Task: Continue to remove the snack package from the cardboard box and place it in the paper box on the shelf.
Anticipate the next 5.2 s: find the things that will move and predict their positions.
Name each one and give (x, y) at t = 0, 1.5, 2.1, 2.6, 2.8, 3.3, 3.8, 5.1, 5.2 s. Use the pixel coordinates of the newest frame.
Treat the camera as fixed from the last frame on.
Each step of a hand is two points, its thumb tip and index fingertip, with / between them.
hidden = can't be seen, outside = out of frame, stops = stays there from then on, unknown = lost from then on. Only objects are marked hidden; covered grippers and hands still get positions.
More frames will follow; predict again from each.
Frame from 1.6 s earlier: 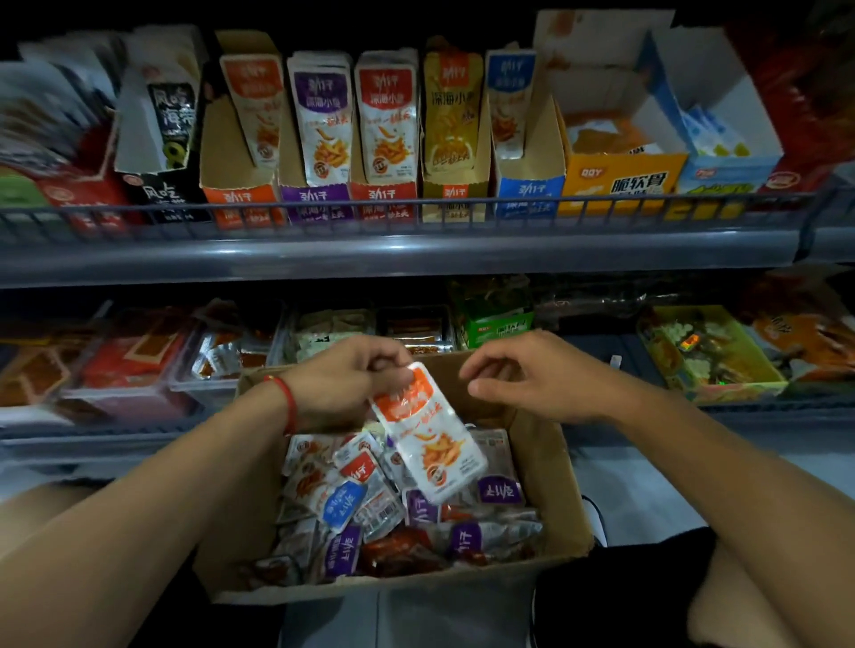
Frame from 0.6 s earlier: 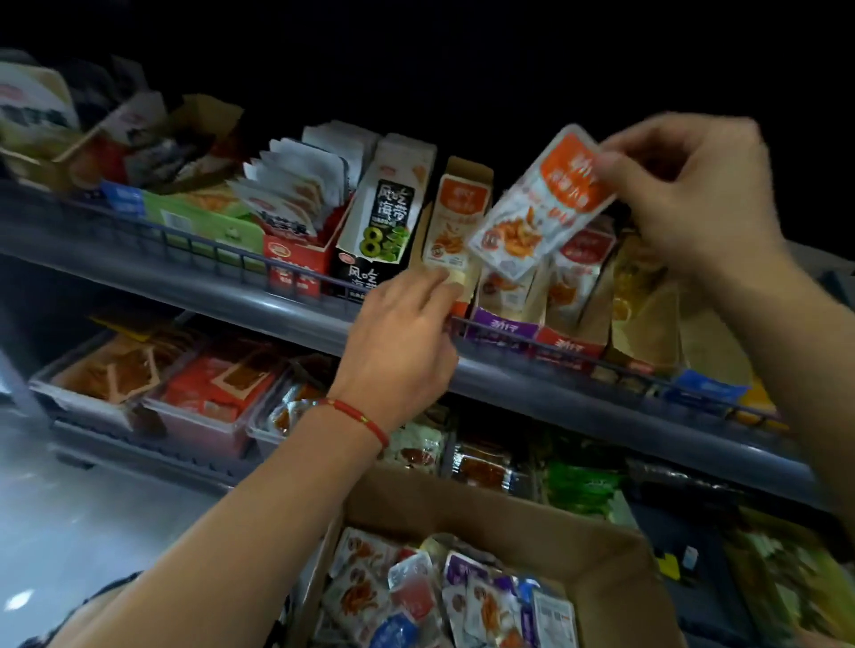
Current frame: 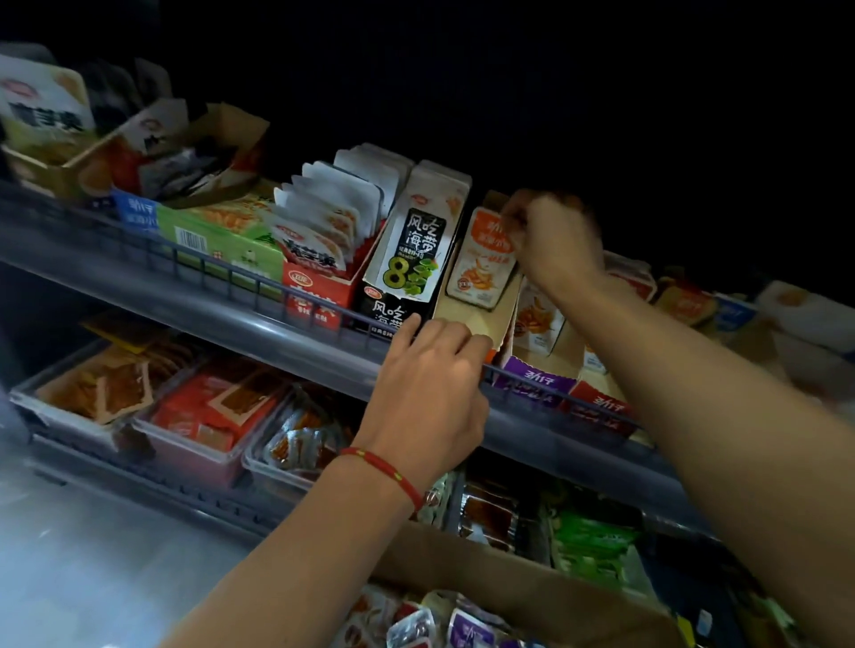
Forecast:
orange and white snack packet: hidden hidden (576, 614) (565, 553) (576, 420) (493, 242) (483, 261) stops
left hand: (465, 387)/(481, 351) outside (580, 596)/(569, 555) (569, 518)/(567, 458) (493, 387)/(491, 372) (470, 416)/(484, 348) (473, 408)/(492, 349) outside outside
right hand: (511, 225)/(504, 219) outside outside/(618, 634) (622, 518)/(616, 490) (640, 380)/(642, 378) (534, 208)/(526, 192) (521, 224)/(518, 219) outside/(628, 647) outside

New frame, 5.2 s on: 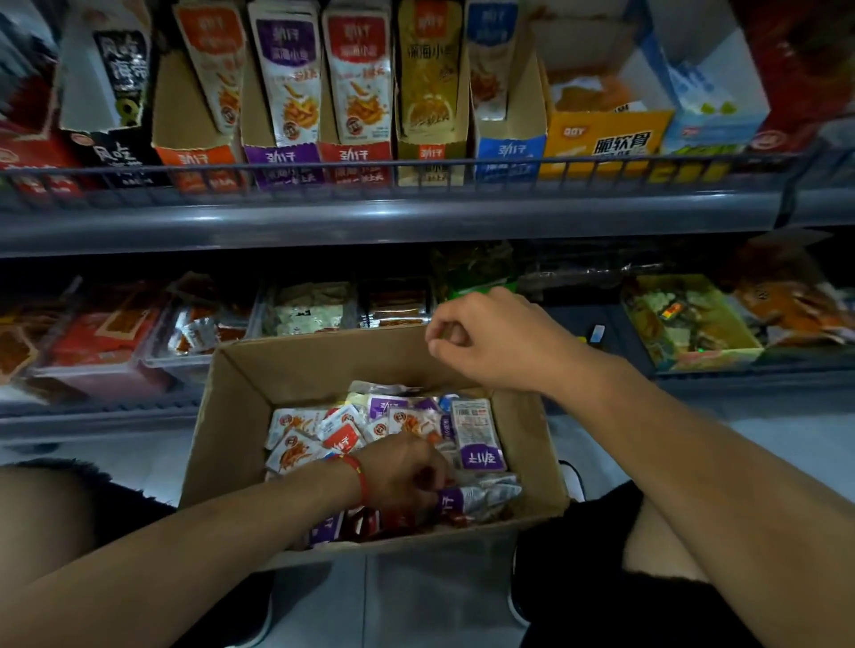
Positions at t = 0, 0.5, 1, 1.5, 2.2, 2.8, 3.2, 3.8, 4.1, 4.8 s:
purple and white snack packet: (477, 497) (417, 366) (366, 323) (262, 189) (285, 81) (294, 87) (284, 89) stops
purple and white snack packet: (425, 472) (425, 472) (425, 472) (425, 472) (425, 472) (425, 472) (425, 472) (429, 472) (411, 441) (382, 318)
left hand: (432, 496)/(435, 490) (377, 350)/(380, 334) (353, 308)/(356, 311) (227, 186)/(230, 184) (227, 182)/(220, 143) (220, 189)/(216, 145) (272, 254)/(283, 228) (399, 469)/(408, 444) (405, 430)/(399, 434) (357, 323)/(356, 333)
right hand: (429, 340)/(426, 340) (416, 393)/(414, 343) (380, 317)/(378, 293) (287, 130)/(280, 122) (274, 18)/(275, 1) (292, 24)/outside (348, 154)/(335, 139) (419, 350)/(412, 342) (424, 358)/(415, 348) (410, 295)/(401, 282)

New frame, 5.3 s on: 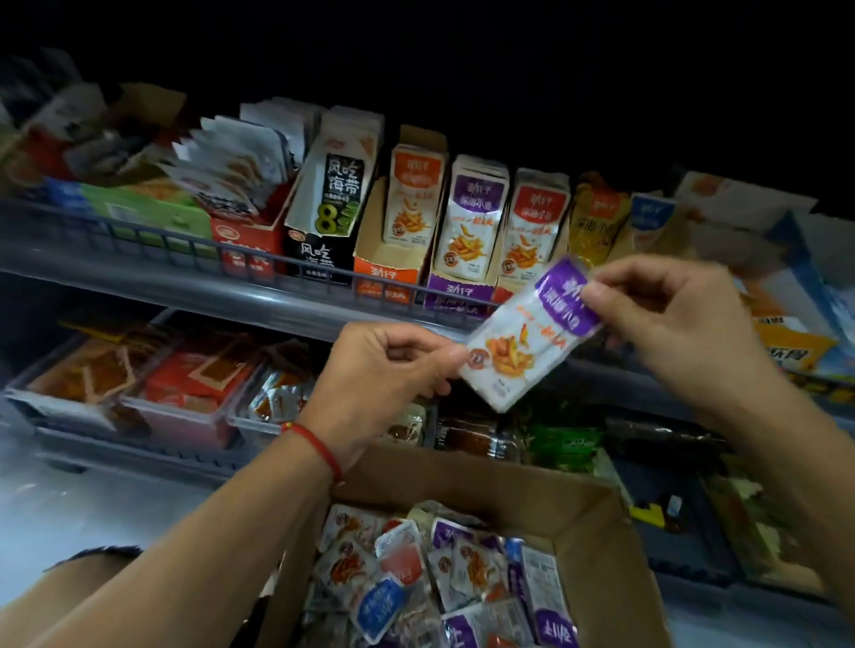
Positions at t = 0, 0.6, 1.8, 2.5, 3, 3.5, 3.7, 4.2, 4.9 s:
purple and white snack packet: (532, 334) (474, 193) (469, 228) stops
red and white snack packet: outside outside outside outside outside outside (514, 583) (548, 472) (595, 174)
left hand: (462, 357)/(461, 360) (374, 318)/(375, 299) (389, 339)/(391, 299) (387, 340)/(390, 300) (478, 513)/(501, 494) outside (503, 555)/(499, 549) (533, 463)/(520, 465) (450, 348)/(448, 326)
right hand: (585, 293)/(584, 294) (497, 141)/(497, 129) (490, 214)/(494, 164) (487, 209)/(496, 154) (557, 425)/(548, 405) (568, 506)/(555, 497) (562, 547)/(560, 529) (585, 452)/(576, 438) (651, 133)/(643, 133)

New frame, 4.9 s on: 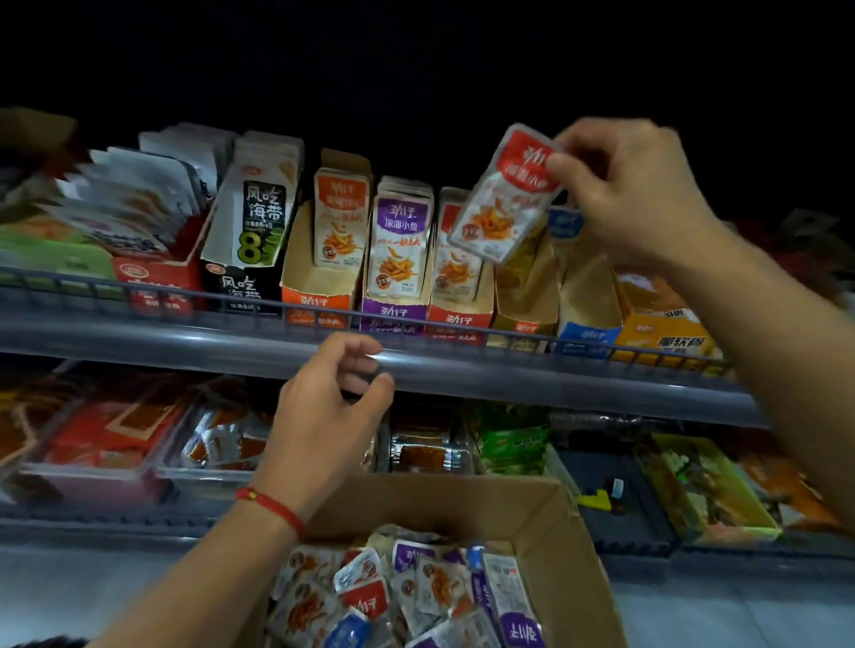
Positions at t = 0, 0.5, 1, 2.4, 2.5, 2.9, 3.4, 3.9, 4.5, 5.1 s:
red and white snack packet: (508, 194) (460, 248) (460, 250) (463, 260) stops
purple and white snack packet: (452, 633) hidden hidden (456, 632) (485, 592) (485, 475) (487, 441) (437, 221) (401, 253) (400, 248)
left hand: (387, 372)/(382, 350) (369, 378)/(371, 348) (368, 383)/(375, 349) (437, 619)/(454, 599) (448, 575)/(458, 556) (464, 493)/(453, 490) (451, 489)/(447, 492) (348, 349)/(349, 350) (323, 355)/(300, 322) (333, 360)/(312, 326)
right hand: (551, 156)/(545, 155) (476, 215)/(475, 212) (479, 223)/(480, 197) (523, 515)/(508, 499) (519, 567)/(498, 531) (502, 476)/(488, 468) (532, 415)/(518, 411) (480, 189)/(474, 176) (411, 218)/(411, 198) (418, 211)/(420, 173)

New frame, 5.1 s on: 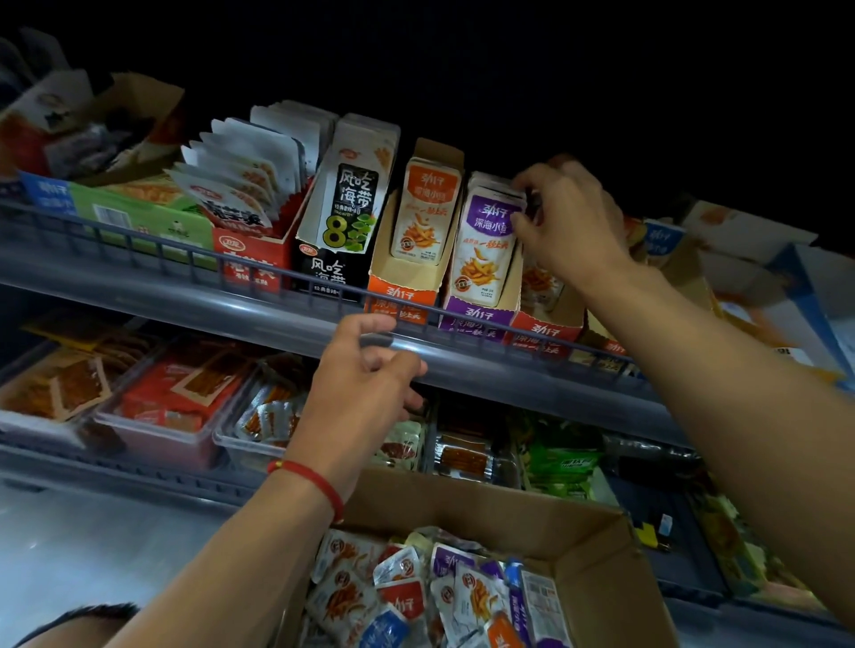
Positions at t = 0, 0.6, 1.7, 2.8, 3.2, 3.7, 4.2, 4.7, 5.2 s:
purple and white snack packet: (545, 609) (545, 609) (534, 609) (535, 464) (545, 321) (493, 243) (483, 252) stops
left hand: (420, 358)/(401, 320) (478, 472)/(491, 455) outside/(547, 603) (536, 507)/(532, 477) (490, 393)/(479, 383) (440, 374)/(443, 350) stops
right hand: (514, 212)/(521, 172) (593, 411)/(582, 393) (614, 514)/(601, 509) (598, 457)/(588, 459) (620, 289)/(606, 292) (517, 197)/(516, 190) (504, 220)/(511, 189) (509, 216)/(521, 187) (504, 223)/(518, 183)

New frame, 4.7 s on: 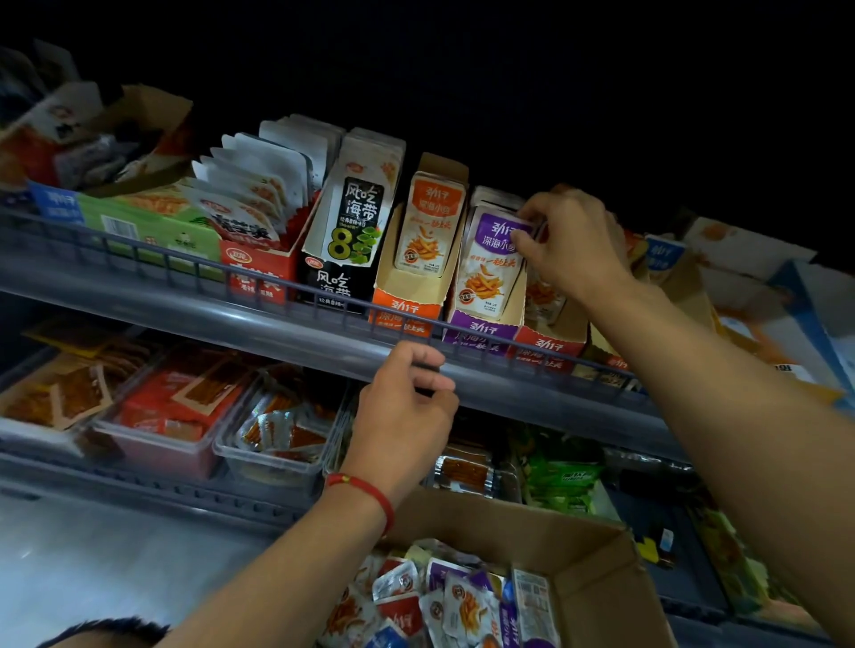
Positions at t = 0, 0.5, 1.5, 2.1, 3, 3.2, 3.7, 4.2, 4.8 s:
purple and white snack packet: (489, 263) (490, 264) (508, 266) (508, 266) hidden hidden hidden hidden hidden
purple and white snack packet: hidden hidden (447, 579) (517, 509) (507, 247) (490, 267) stops
blue and white snack packet: (358, 624) (358, 624) (358, 624) (358, 624) (358, 624) (358, 624) (358, 624) (358, 624) outside
left hand: (448, 391)/(448, 363) (448, 392)/(446, 363) (437, 616)/(443, 605) (478, 495)/(496, 498) (437, 395)/(435, 364) (436, 390)/(430, 356) (440, 390)/(432, 354) (438, 413)/(445, 404) outside/(410, 623)
right hand: (514, 231)/(525, 203) (508, 238)/(522, 199) (574, 574)/(560, 551) (575, 516)/(559, 500) (541, 207)/(539, 188) (510, 232)/(509, 215) (513, 244)/(518, 200) (531, 274)/(532, 241) (552, 533)/(536, 516)

